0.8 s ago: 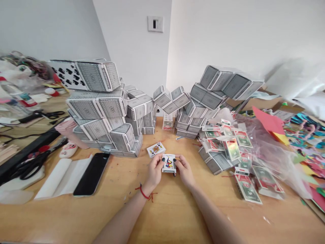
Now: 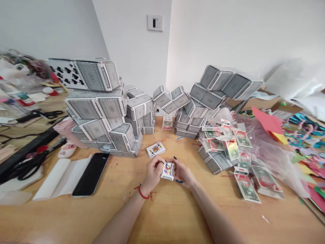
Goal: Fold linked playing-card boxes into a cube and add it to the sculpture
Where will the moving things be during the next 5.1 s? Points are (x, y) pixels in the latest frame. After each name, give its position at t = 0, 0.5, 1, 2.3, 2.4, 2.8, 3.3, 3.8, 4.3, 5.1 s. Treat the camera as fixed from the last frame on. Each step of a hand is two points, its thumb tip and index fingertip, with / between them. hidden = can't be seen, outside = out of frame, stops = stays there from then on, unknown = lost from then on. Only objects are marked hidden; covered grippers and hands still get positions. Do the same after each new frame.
folded joker playing-card piece: (168, 170) (167, 168) (167, 168) (166, 168) (165, 166) (171, 160) (171, 160) (170, 163) (170, 162) (174, 159)
left hand: (162, 164)/(164, 165) (163, 162)/(167, 160) (168, 161)/(168, 162) (163, 158)/(165, 163) (161, 157)/(164, 160) (167, 161)/(167, 153) (166, 163)/(168, 151) (164, 159)/(166, 157) (164, 161)/(168, 156) (170, 167)/(168, 168)
right hand: (174, 160)/(168, 165) (172, 164)/(169, 169) (169, 163)/(165, 170) (169, 168)/(163, 168) (168, 165)/(164, 166) (173, 160)/(172, 158) (174, 159)/(171, 154) (175, 163)/(170, 161) (173, 163)/(173, 159) (177, 158)/(174, 153)

